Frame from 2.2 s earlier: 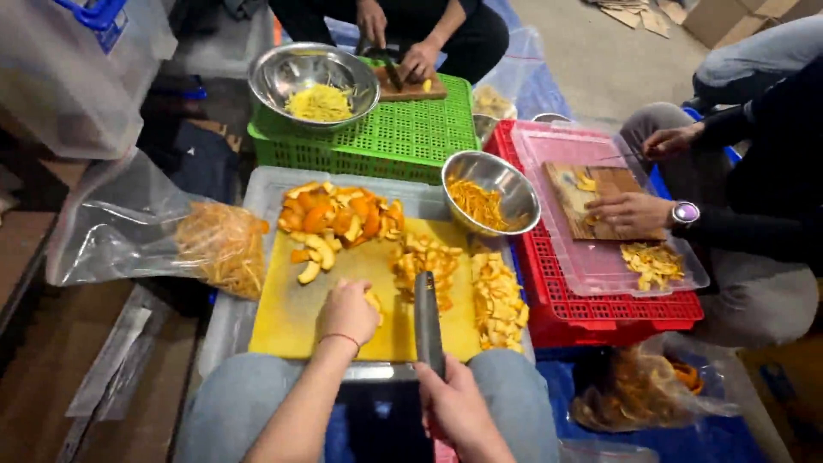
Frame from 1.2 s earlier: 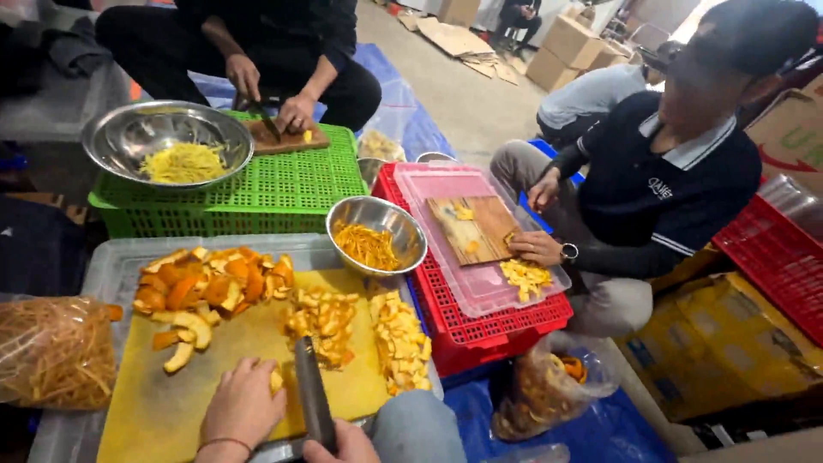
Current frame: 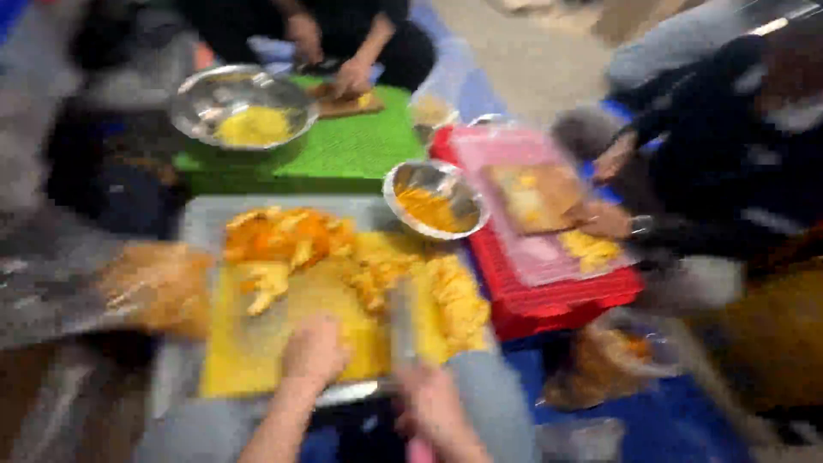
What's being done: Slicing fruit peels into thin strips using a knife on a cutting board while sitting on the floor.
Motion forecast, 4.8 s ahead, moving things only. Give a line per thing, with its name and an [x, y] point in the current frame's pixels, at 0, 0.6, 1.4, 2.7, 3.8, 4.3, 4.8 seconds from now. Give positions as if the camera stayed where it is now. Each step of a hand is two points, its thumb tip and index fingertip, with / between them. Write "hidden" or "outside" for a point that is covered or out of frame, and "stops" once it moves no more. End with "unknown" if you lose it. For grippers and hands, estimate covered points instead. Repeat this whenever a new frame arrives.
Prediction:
knife with pink handle: [408, 356] [379, 392] [376, 400] [365, 379] [361, 383] [364, 398] [362, 397]
short pale orange peel piece: [346, 336] [349, 337] [350, 339] [350, 335] [348, 338] [347, 352] [349, 353]
left hand: [349, 342]/[337, 336] [347, 346]/[343, 334] [346, 345]/[341, 341] [347, 346]/[343, 339] [346, 351]/[344, 338] [345, 349]/[342, 351] [346, 361]/[347, 353]
right hand: [404, 365]/[400, 372] [378, 409]/[381, 421] [377, 409]/[374, 424] [363, 395]/[360, 406] [362, 399]/[363, 407] [367, 416]/[369, 425] [365, 415]/[367, 423]

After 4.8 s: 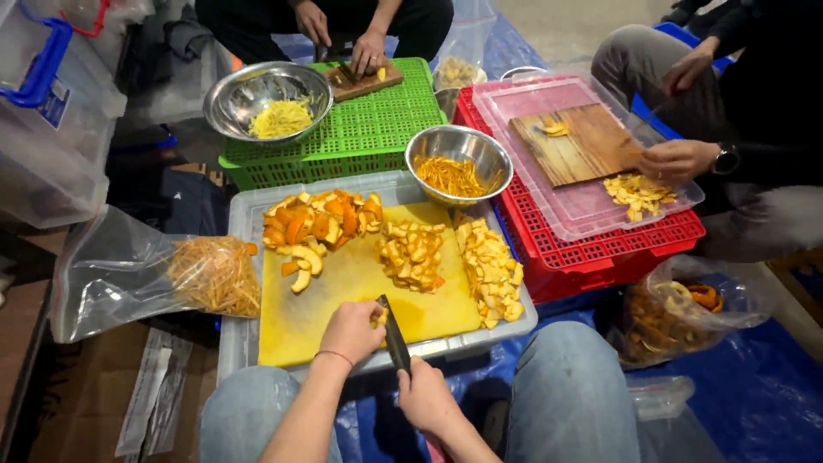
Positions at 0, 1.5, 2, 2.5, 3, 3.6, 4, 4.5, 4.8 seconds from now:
knife with pink handle: [400, 356] [399, 351] [401, 360] [434, 357] [536, 339] [513, 343] [464, 366] [461, 363] [444, 366]
left hand: [381, 324]/[382, 317] [368, 327]/[366, 325] [376, 329]/[374, 333] [403, 310]/[402, 307] [486, 254]/[480, 265] [383, 277]/[390, 272] [381, 307]/[381, 300] [367, 271]/[368, 282] [297, 280]/[297, 284]
right hand: [403, 372]/[407, 380] [403, 371]/[407, 376] [406, 380]/[411, 386] [433, 370]/[442, 383] [533, 348]/[534, 363] [508, 351]/[509, 365] [466, 378]/[467, 393] [462, 378]/[458, 390] [443, 383]/[441, 394]

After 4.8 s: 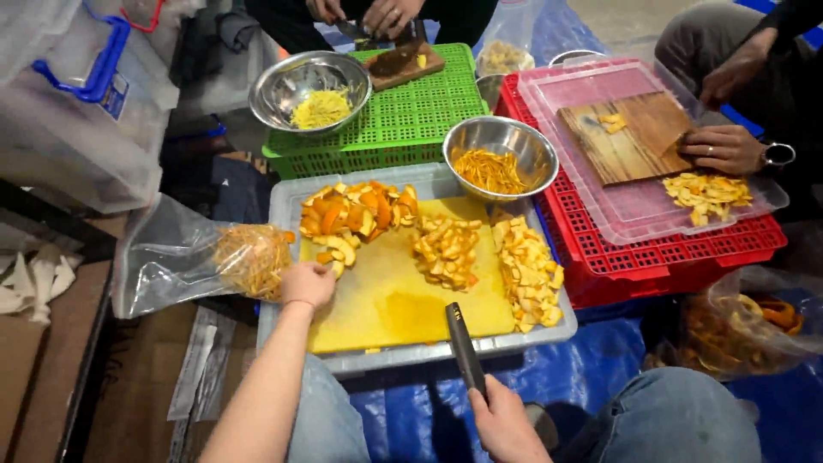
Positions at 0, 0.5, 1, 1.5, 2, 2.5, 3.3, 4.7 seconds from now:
knife with pink handle: [471, 370] [451, 377] [437, 374] [432, 364] [429, 360] [429, 354] [425, 363] [460, 372]
oblong pale orange peel piece: [336, 269] [407, 310] [411, 320] [413, 317] stops
left hand: [329, 272]/[328, 275] [402, 310]/[403, 313] [400, 320]/[411, 306] [405, 323]/[412, 306] [406, 322]/[411, 306] [409, 321]/[411, 306] [409, 321]/[409, 310] [396, 318]/[394, 319]
right hand: [469, 388]/[466, 398] [451, 391]/[455, 407] [437, 385]/[437, 399] [431, 374]/[429, 389] [429, 371]/[429, 385] [429, 365]/[429, 380] [426, 370]/[429, 386] [457, 382]/[458, 390]

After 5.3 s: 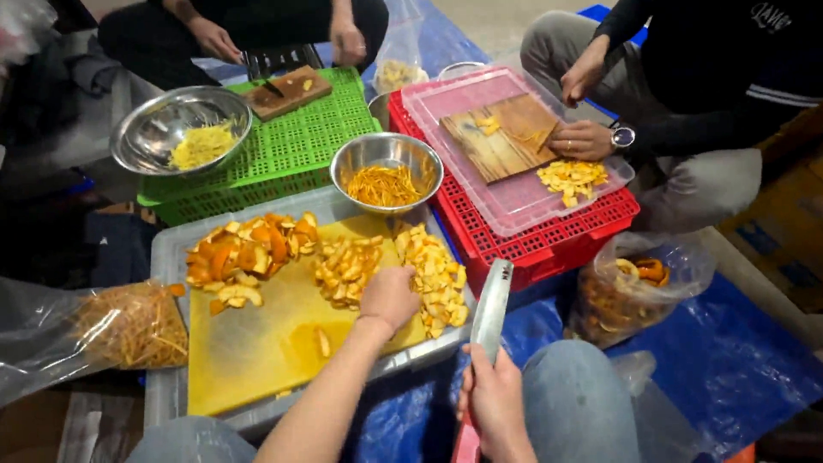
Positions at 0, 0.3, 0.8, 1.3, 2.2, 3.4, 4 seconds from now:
knife with pink handle: [484, 345] [459, 348] [445, 354] [433, 352] [377, 383] [353, 385] [376, 375]
curved pale orange peel piece: [244, 295] [244, 295] [244, 295] [244, 295] [337, 326] [334, 334] [340, 336]
left hand: [403, 291]/[410, 288] [309, 332]/[310, 320] [318, 322]/[326, 325] [267, 321]/[277, 325] [301, 330]/[307, 334] [317, 351]/[330, 338] [340, 350]/[341, 336]
right hand: [474, 344]/[462, 350] [450, 349]/[440, 353] [436, 355]/[425, 363] [423, 359]/[416, 367] [378, 401]/[380, 417] [354, 396]/[354, 411] [380, 392]/[383, 407]

